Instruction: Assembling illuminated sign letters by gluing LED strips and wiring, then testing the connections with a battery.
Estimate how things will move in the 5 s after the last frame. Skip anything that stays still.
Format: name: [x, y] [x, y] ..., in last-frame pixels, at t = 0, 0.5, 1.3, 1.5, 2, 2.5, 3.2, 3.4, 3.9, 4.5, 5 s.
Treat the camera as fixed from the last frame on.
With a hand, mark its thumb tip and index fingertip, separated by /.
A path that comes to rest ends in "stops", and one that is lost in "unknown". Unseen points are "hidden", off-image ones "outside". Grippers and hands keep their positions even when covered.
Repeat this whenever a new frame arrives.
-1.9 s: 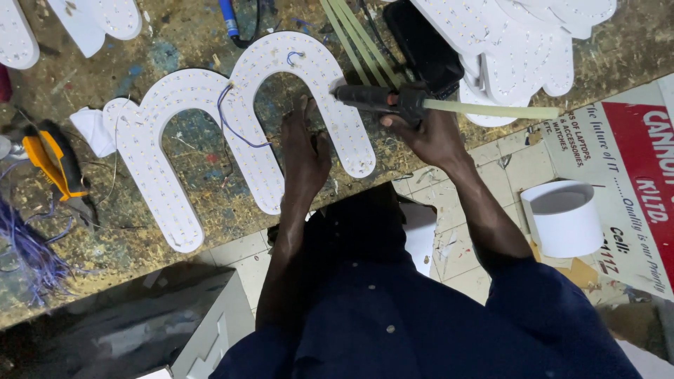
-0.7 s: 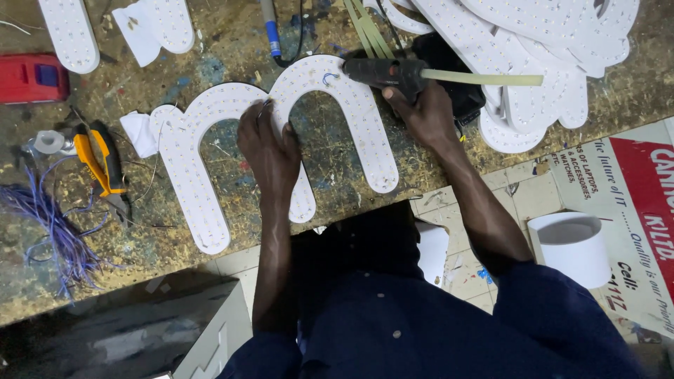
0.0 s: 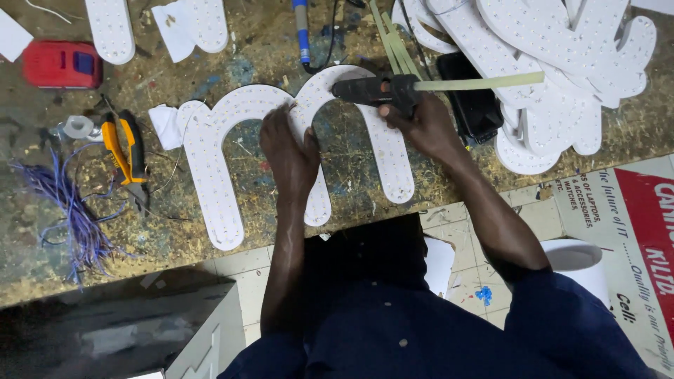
black hot glue gun with glue stick: [381, 91] [360, 82] [357, 78] [361, 84] [365, 95] [352, 108] [348, 111] [346, 107] [366, 132] [380, 153] [367, 163]
left hand: [307, 129]/[289, 103] [305, 130]/[285, 104] [306, 128]/[284, 102] [306, 130]/[283, 102] [306, 130]/[281, 102] [303, 148]/[287, 126] [300, 152]/[287, 133] [301, 152]/[287, 133] [296, 175]/[288, 153] [291, 175]/[296, 169] [283, 183]/[290, 180]
right hand: [383, 111]/[386, 97] [360, 102]/[374, 101] [355, 97]/[367, 93] [357, 100]/[370, 95] [363, 111]/[374, 105] [356, 128]/[358, 112] [348, 127]/[369, 136] [346, 128]/[368, 137] [367, 152]/[366, 126] [380, 170]/[387, 168] [369, 182]/[377, 180]

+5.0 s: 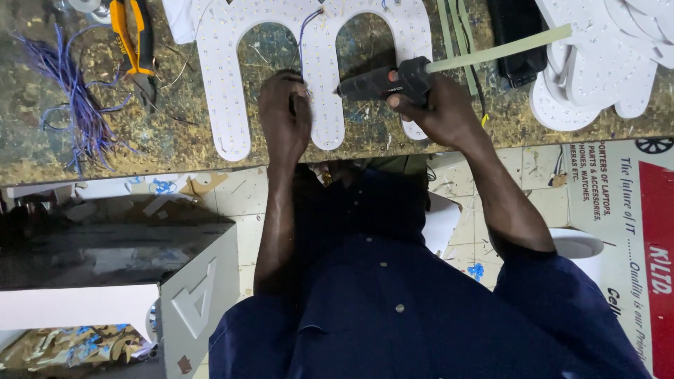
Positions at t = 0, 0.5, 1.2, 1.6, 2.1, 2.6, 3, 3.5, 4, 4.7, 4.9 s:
black hot glue gun with glue stick: [391, 82] [391, 84] [386, 89] [377, 94] [378, 98] [371, 101] [366, 101] [379, 121] [388, 135] [385, 130] [379, 133]
left hand: [298, 93]/[306, 91] [299, 94]/[307, 90] [287, 91]/[294, 87] [287, 94]/[292, 86] [287, 93]/[292, 85] [286, 93]/[292, 86] [287, 94]/[292, 83] [290, 95]/[294, 88] [294, 96]/[299, 90] stops
right hand: [390, 102]/[399, 105] [391, 107]/[397, 103] [387, 111]/[389, 82] [380, 116]/[382, 98] [382, 119]/[382, 103] [376, 125]/[384, 125] [370, 124]/[374, 115] [382, 142]/[389, 110] [387, 155]/[392, 131] [384, 153]/[391, 127] [378, 156]/[387, 122]

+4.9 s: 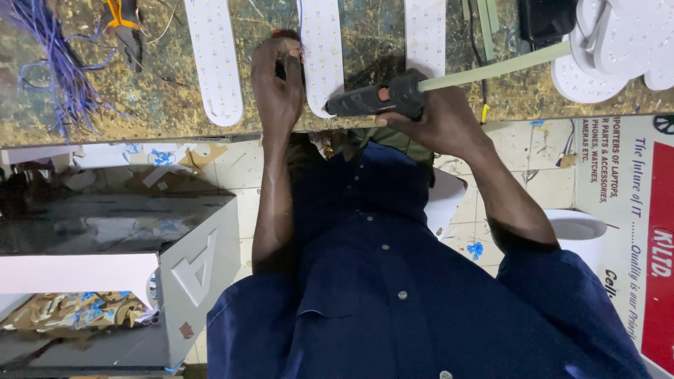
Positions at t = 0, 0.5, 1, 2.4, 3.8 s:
black hot glue gun with glue stick: [382, 98] [379, 97] [377, 98] [422, 66] outside
left hand: [290, 54]/[297, 48] [290, 55]/[296, 47] [291, 56]/[297, 47] [288, 52]/[293, 47] outside
right hand: [380, 123]/[391, 85] [379, 125]/[383, 88] [376, 125]/[384, 90] [417, 89]/[416, 83] outside

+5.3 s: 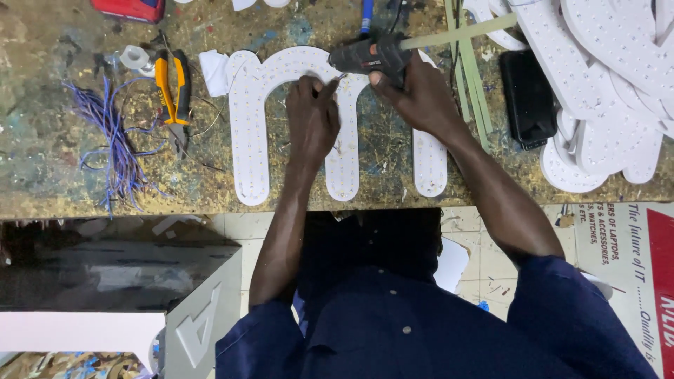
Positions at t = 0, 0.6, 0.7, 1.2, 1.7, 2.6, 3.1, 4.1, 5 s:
black hot glue gun with glue stick: [373, 57] [369, 50] [371, 48] [378, 47] [371, 51] [367, 71] [370, 70] [354, 52] [323, 53]
left hand: [330, 96]/[337, 79] [340, 103]/[336, 80] [340, 102]/[336, 80] [337, 105]/[332, 84] [337, 111]/[331, 85] [332, 109]/[329, 90] stops
right hand: [371, 81]/[388, 68] [368, 71]/[384, 54] [367, 70]/[384, 54] [376, 71]/[385, 54] [369, 73]/[377, 54] [364, 88]/[375, 90] [366, 90]/[375, 84] [354, 77]/[364, 55] [322, 72]/[339, 47]

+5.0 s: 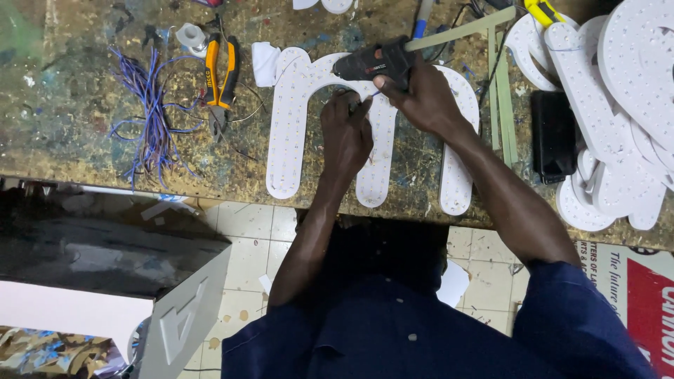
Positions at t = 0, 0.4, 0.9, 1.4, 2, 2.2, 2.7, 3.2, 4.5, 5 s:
black hot glue gun with glue stick: [377, 63] [378, 62] [374, 62] [372, 60] [364, 57] [366, 62] [373, 59] [409, 57] [368, 68] [361, 47]
white LED sign letter m: [380, 111] [380, 111] [380, 111] [380, 111] [380, 111] [381, 111] [400, 114] [398, 105] stops
left hand: [367, 115]/[371, 99] [368, 115]/[371, 98] [367, 114]/[372, 99] [366, 115]/[371, 98] [367, 116]/[371, 99] [366, 114]/[370, 99] [388, 111]/[392, 90] [289, 73]/[287, 66] [281, 95]/[279, 83] [282, 95]/[279, 82]
right hand: [377, 80]/[391, 60] [377, 80]/[390, 63] [373, 79]/[382, 59] [371, 78]/[385, 56] [363, 77]/[373, 54] [365, 82]/[373, 67] [373, 82]/[370, 54] [408, 77]/[414, 44] [371, 89]/[385, 69] [362, 68]/[372, 45]

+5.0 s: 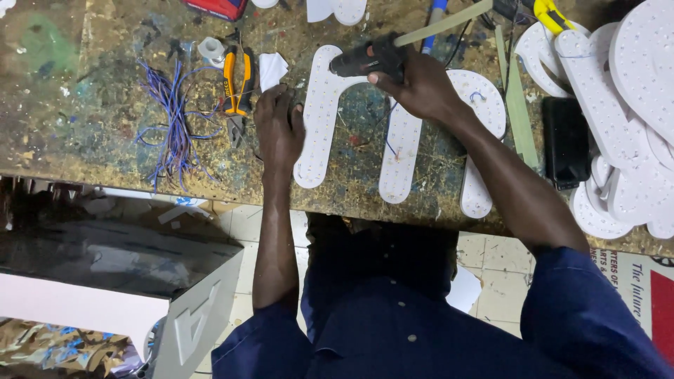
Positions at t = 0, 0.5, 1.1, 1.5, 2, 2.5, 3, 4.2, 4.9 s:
black hot glue gun with glue stick: [371, 59] [366, 60] [368, 43] [363, 40] [362, 41] [365, 83] [360, 93] [371, 111] [366, 117]
right hand: [372, 79]/[382, 57] [368, 78]/[373, 50] [366, 61]/[372, 33] [361, 59]/[372, 31] [359, 59]/[367, 31] [373, 106]/[375, 96] [363, 112]/[380, 107] [376, 130]/[379, 116] [372, 136]/[370, 111]

